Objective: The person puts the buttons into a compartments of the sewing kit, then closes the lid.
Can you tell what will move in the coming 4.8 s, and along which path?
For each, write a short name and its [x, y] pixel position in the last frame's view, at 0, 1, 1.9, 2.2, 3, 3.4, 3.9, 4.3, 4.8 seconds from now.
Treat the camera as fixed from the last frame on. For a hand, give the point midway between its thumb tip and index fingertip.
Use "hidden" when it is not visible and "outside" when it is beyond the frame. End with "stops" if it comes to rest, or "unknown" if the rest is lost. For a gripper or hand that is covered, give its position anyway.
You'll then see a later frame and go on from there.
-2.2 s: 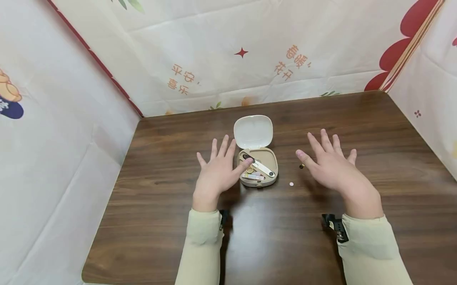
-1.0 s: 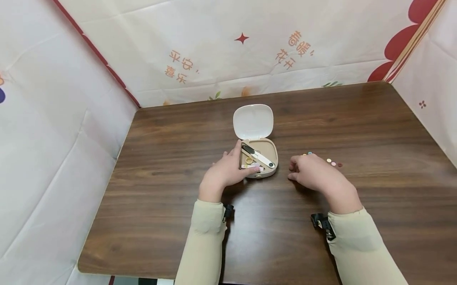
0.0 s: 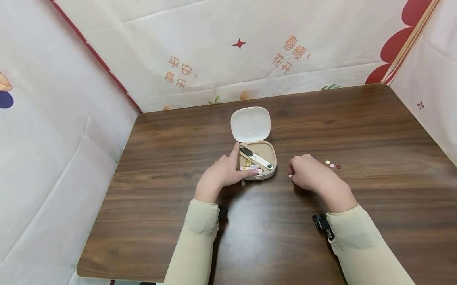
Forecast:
pale pink button: [290, 176] hidden hidden hidden [267, 155] stops
right hand: [299, 177] [287, 157] [279, 155] [278, 155] [279, 152] [298, 152] [314, 164] [320, 168] [321, 170]

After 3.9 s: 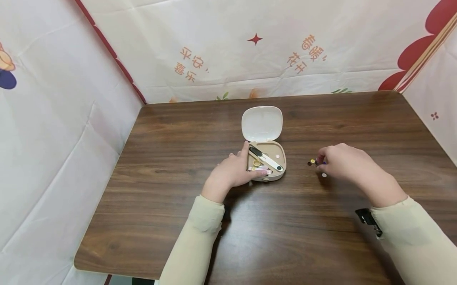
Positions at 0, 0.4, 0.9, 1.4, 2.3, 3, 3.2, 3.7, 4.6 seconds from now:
right hand: [325, 168] [331, 173] [332, 175] [335, 174] [331, 174] [305, 154] [299, 155] [293, 161] [291, 159]

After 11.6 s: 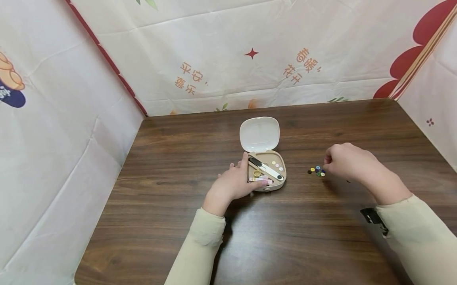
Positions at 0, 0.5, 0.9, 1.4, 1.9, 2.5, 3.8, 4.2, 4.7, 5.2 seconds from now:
right hand: [334, 168] [312, 164] [305, 162] [295, 163] [292, 163] [292, 166] [288, 167] [300, 170] [326, 174] [345, 175]

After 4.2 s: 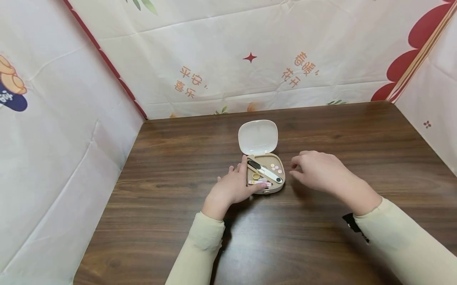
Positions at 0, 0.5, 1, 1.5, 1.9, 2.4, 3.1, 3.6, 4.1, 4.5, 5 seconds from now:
right hand: [299, 172] [324, 176] [344, 176] [350, 179] [347, 180] [335, 177] [327, 171] [326, 170] [320, 167] [295, 159] [285, 157]

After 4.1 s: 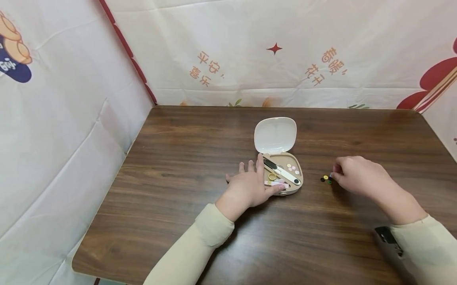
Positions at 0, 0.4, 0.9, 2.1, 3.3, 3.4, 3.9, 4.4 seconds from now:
dark navy button: hidden hidden hidden hidden [347, 172] [347, 172] [319, 162] [307, 161]
right hand: [340, 175] [315, 164] [304, 160] [341, 170] [357, 172] [357, 172] [329, 163] [318, 162]

